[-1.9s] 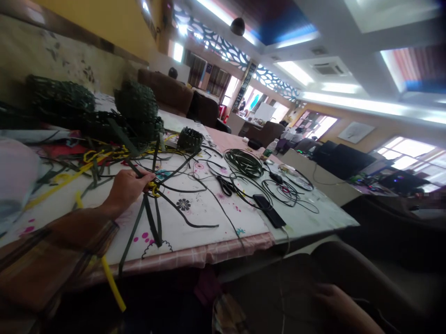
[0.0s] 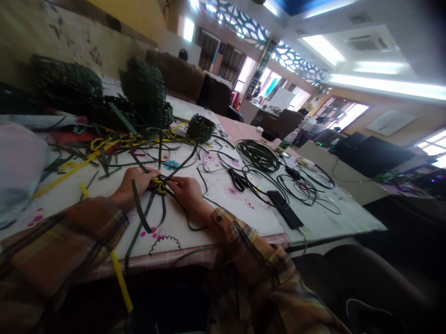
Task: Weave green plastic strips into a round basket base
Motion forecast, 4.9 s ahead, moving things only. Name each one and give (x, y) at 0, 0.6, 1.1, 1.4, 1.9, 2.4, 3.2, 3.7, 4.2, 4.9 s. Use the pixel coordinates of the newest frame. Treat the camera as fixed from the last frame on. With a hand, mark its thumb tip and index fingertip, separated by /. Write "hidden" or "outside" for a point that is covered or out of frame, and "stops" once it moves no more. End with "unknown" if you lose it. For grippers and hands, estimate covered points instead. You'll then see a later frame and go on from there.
green and yellow woven strip base: (160, 185) (167, 184) (169, 182) (170, 179) (175, 174) (175, 176) (177, 178) (182, 183) (180, 178) (180, 179)
right hand: (165, 182)/(167, 189) (174, 178)/(177, 186) (177, 175)/(179, 181) (178, 174)/(183, 179) (184, 166)/(189, 174) (184, 168)/(189, 175) (184, 168)/(190, 175) (182, 174)/(196, 179) stops

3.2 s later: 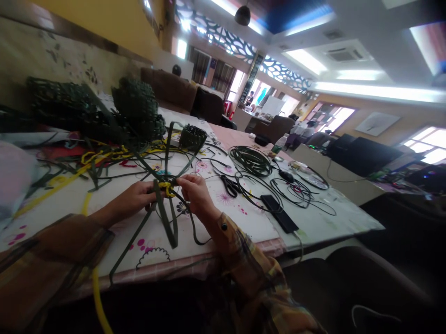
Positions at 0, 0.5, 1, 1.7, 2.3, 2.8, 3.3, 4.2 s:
green and yellow woven strip base: (166, 187) (170, 192) (170, 187) (170, 188) (178, 176) (177, 174) (172, 182) (168, 183)
left hand: (171, 195)/(161, 200) (168, 201)/(160, 209) (169, 196)/(161, 203) (166, 200)/(162, 203) (149, 185)/(141, 193) (172, 165)/(157, 167) (183, 175)/(173, 179) (178, 174)/(173, 177)
right hand: (173, 177)/(179, 184) (171, 183)/(185, 188) (173, 180)/(182, 185) (174, 181)/(185, 185) (183, 171)/(189, 179) (186, 170)/(187, 178) (181, 171)/(185, 179) (182, 174)/(186, 181)

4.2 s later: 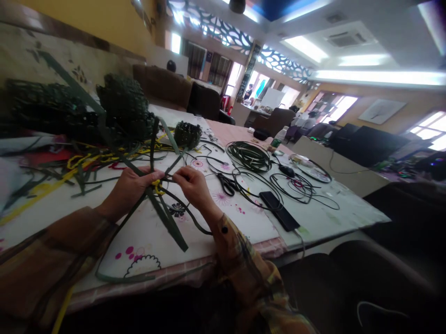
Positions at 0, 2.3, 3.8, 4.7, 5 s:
green and yellow woven strip base: (157, 186) (148, 189) (146, 186) stops
left hand: (166, 176)/(163, 179) (163, 176)/(153, 182) unknown
right hand: (171, 175)/(176, 183) (158, 185)/(158, 189) (147, 184)/(159, 195) (168, 194)/(174, 200) (168, 185)/(175, 191)

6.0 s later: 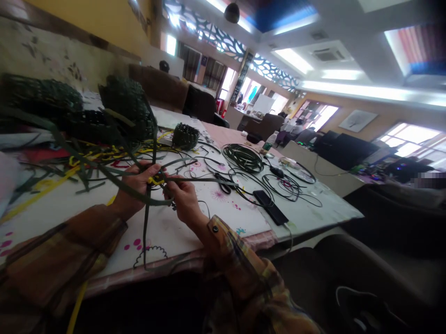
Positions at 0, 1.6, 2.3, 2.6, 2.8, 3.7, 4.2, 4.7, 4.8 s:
left hand: (164, 163)/(156, 165) (176, 176)/(167, 176) (170, 170)/(160, 169) (164, 174)/(159, 171) (167, 175)/(160, 173) (173, 175)/(169, 171) (174, 176)/(168, 170) (172, 173)/(168, 171) (171, 172)/(164, 167)
right hand: (163, 177)/(166, 183) (171, 180)/(172, 189) (173, 181)/(176, 184) (168, 184)/(171, 190) (164, 187)/(166, 194) (173, 186)/(174, 194) (172, 186)/(174, 194) (179, 182)/(184, 189) (180, 181)/(184, 188)

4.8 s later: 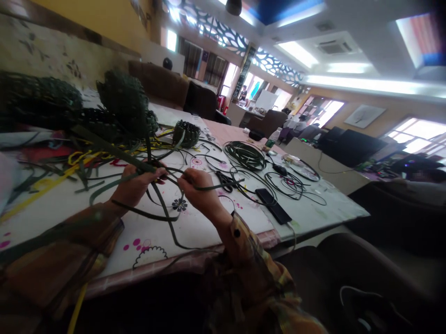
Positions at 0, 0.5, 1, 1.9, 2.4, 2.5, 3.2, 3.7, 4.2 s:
green and yellow woven strip base: (152, 171) (146, 170) (147, 172) (150, 173) (151, 173) (140, 168) (148, 171) (158, 179) (163, 183)
right hand: (179, 180)/(184, 187) (164, 195)/(159, 195) (169, 189)/(166, 190) (172, 189)/(170, 198) (199, 188)/(197, 193) (212, 186)/(209, 191) (188, 188)/(167, 183) (164, 186)/(167, 182) (167, 188)/(175, 191)

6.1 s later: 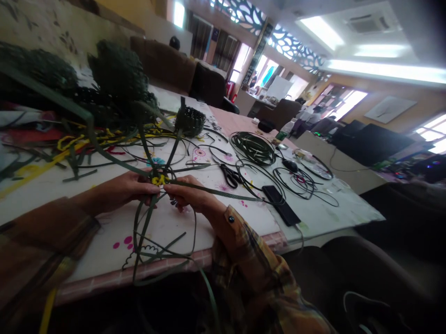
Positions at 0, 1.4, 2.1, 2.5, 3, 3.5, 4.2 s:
green and yellow woven strip base: (159, 178) (160, 178) (165, 174) stops
right hand: (155, 183)/(174, 195) (158, 185)/(176, 195) (163, 177)/(176, 189) (165, 176)/(175, 188) (162, 177)/(172, 190) (160, 179)/(175, 193) (167, 171)/(170, 191)

